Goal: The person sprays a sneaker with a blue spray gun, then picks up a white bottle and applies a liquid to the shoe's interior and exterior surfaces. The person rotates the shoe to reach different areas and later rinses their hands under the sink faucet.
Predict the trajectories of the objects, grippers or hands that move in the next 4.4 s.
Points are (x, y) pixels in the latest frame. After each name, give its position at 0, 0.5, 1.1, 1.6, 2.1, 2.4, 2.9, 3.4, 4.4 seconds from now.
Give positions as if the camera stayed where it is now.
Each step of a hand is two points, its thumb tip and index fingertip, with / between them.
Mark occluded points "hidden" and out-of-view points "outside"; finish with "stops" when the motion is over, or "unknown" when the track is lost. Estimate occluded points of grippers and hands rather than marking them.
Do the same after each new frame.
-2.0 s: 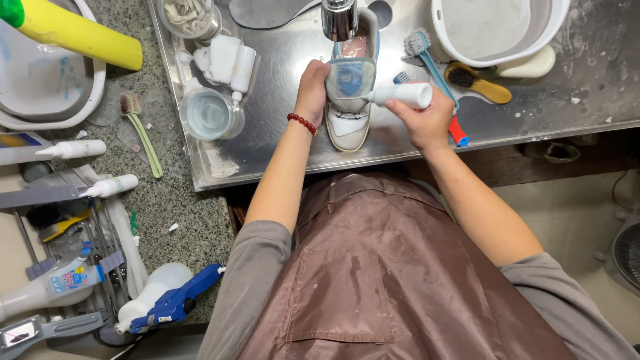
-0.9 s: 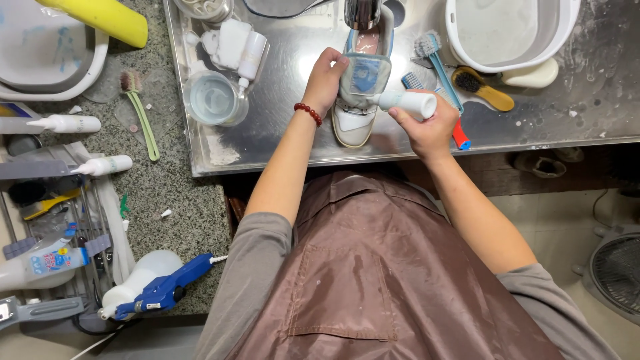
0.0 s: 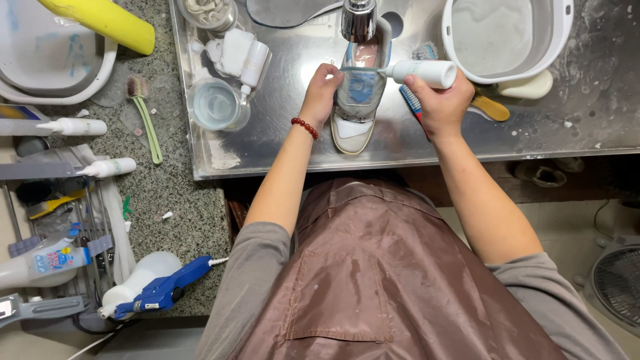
white and blue sneaker: (359, 88) (350, 89) (354, 86) (397, 80) (397, 80) (397, 80) (397, 80) (397, 80) (373, 80)
white squeeze bottle with nozzle: (422, 72) (404, 50) (420, 53) (437, 62) (444, 70) (436, 83) (447, 90) (459, 89) (465, 61)
left hand: (340, 74)/(342, 76) (346, 77)/(344, 76) (344, 74)/(342, 75) (333, 83)/(330, 79) (330, 127)/(328, 127) (330, 128)/(328, 130) (380, 143)/(381, 145) (503, 347)/(520, 347) (389, 137)/(337, 114)
right hand: (409, 77)/(423, 73) (389, 55)/(402, 50) (405, 58)/(418, 54) (425, 64)/(437, 59) (431, 75)/(443, 71) (424, 91)/(434, 83) (443, 91)/(448, 85) (460, 88)/(463, 81) (477, 56)/(464, 55)

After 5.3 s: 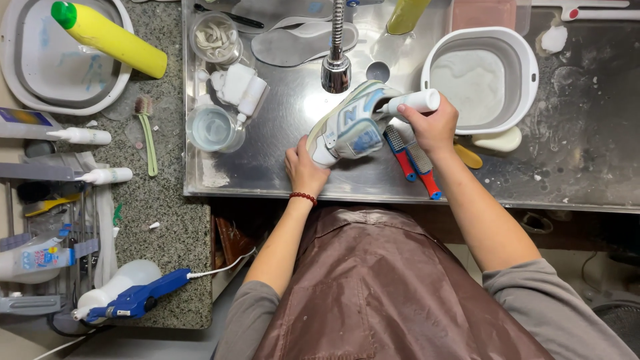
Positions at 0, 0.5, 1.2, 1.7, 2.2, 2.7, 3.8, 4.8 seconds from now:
white and blue sneaker: (350, 122) (351, 125) (352, 125) (353, 129) (350, 130) (350, 130) (333, 137) (337, 132)
white squeeze bottle with nozzle: (412, 103) (414, 115) (411, 116) (410, 137) (403, 152) (407, 149) (391, 107) (407, 82)
left hand: (328, 169)/(305, 137) (322, 166)/(302, 133) (321, 167)/(303, 133) (314, 164)/(302, 130) (310, 160)/(300, 129) (310, 161)/(300, 130) (305, 176)/(292, 138) (310, 172)/(303, 154)
right hand: (402, 106)/(414, 103) (404, 117)/(417, 113) (401, 120)/(414, 113) (401, 139)/(410, 136) (395, 156)/(406, 148) (397, 151)/(407, 145) (381, 110)/(392, 106) (393, 84)/(407, 81)

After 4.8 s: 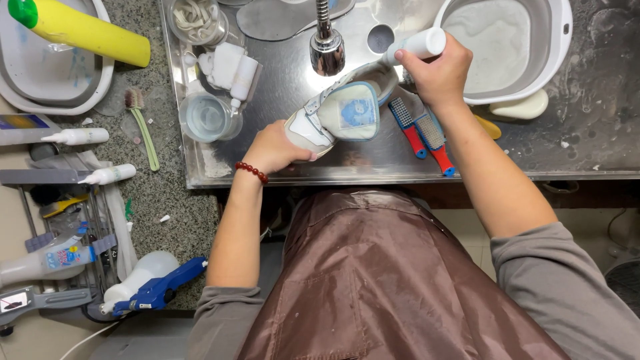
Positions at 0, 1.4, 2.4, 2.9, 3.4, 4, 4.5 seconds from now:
white and blue sneaker: (340, 110) (344, 112) (304, 105) (309, 95) (311, 101) (309, 109) (330, 108)
white squeeze bottle with nozzle: (415, 47) (413, 43) (392, 73) (399, 91) (384, 87) (424, 81) (405, 103)
left hand: (313, 157)/(305, 137) (323, 161)/(299, 141) (274, 127)/(267, 96) (274, 117)/(270, 78) (268, 118)/(269, 84) (267, 131)/(264, 100) (310, 139)/(280, 92)
right hand: (399, 51)/(415, 46) (398, 59)/(416, 47) (380, 83)/(393, 73) (388, 97)/(399, 89) (372, 101)/(386, 84) (414, 87)/(417, 80) (404, 110)/(405, 97)

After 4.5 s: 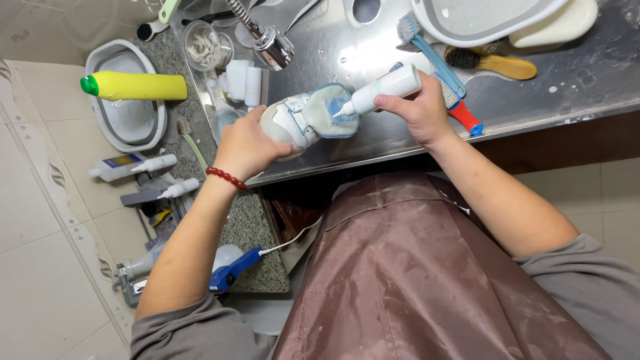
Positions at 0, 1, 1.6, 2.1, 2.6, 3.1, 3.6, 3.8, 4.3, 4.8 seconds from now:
white and blue sneaker: (310, 115) (301, 119) (299, 133) (297, 140) (298, 142) (302, 143) (319, 125) (330, 124) (335, 124) (323, 124)
white squeeze bottle with nozzle: (382, 91) (363, 106) (384, 97) (339, 100) (342, 110) (342, 100) (401, 86) (421, 88) (436, 90) (431, 94)
left hand: (291, 150)/(264, 112) (291, 146)/(268, 124) (285, 157)/(257, 125) (284, 171)/(259, 136) (287, 173)/(262, 137) (289, 173)/(264, 137) (298, 165)/(277, 131) (311, 162)/(290, 129) (315, 163)/(293, 133) (313, 149)/(286, 131)
right hand: (379, 99)/(383, 84) (353, 121)/(362, 104) (377, 102)/(383, 92) (334, 110)/(342, 98) (336, 122)/(344, 109) (335, 112)/(343, 100) (408, 80)/(399, 76) (431, 79)/(419, 77) (450, 78)/(425, 84) (447, 81)/(423, 88)

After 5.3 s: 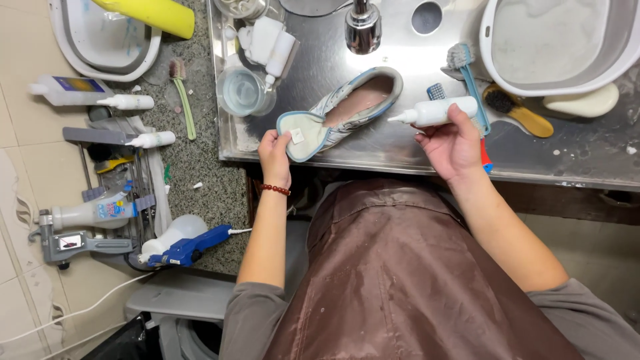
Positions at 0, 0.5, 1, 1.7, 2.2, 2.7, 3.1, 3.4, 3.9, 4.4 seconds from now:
white squeeze bottle with nozzle: (438, 112) (362, 130) (334, 124) (325, 127) (323, 136) (323, 136) (326, 144) (335, 149) (347, 147) (350, 128)
left hand: (287, 132)/(288, 132) (290, 146)/(296, 137) (291, 148)/(302, 133) (298, 147)/(306, 133) (297, 144)/(305, 131) (295, 141)/(303, 134) (299, 139)/(304, 135) (295, 138)/(300, 136) (294, 138)/(302, 138) (295, 139)/(307, 139)
right hand: (456, 105)/(433, 102) (363, 135)/(364, 122) (327, 136)/(334, 119) (318, 141)/(323, 119) (317, 151)/(322, 127) (316, 152)/(319, 127) (321, 159)/(325, 135) (329, 162)/(332, 140) (341, 160)/(345, 140) (342, 138)/(352, 122)

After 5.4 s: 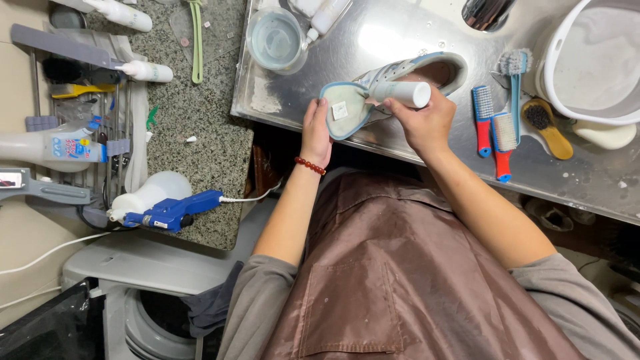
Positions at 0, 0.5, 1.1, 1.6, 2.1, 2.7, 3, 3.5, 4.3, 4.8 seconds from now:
white and blue sneaker: (390, 82) (388, 89) (388, 88) (389, 87) (390, 87) (392, 87) (386, 92) (386, 94) (410, 90) (419, 87)
white squeeze bottle with nozzle: (399, 93) (399, 102) (391, 108) (371, 116) (368, 120) (392, 120) (462, 122) (493, 142) (499, 120) (469, 110)
left hand: (321, 99)/(334, 100) (315, 100)/(328, 93) (314, 100)/(329, 91) (318, 102)/(339, 96) (319, 102)/(342, 98) (321, 96)/(344, 91) (345, 104)/(357, 89) (341, 120)/(332, 87) (374, 142)/(353, 96) (390, 144)/(362, 95)
right hand: (387, 101)/(401, 86) (389, 107)/(403, 98) (380, 117)/(393, 107) (363, 129)/(372, 111) (361, 132)/(369, 110) (384, 132)/(392, 115) (469, 125)/(465, 115) (505, 146)/(498, 133) (497, 124)/(508, 113) (459, 117)/(477, 102)

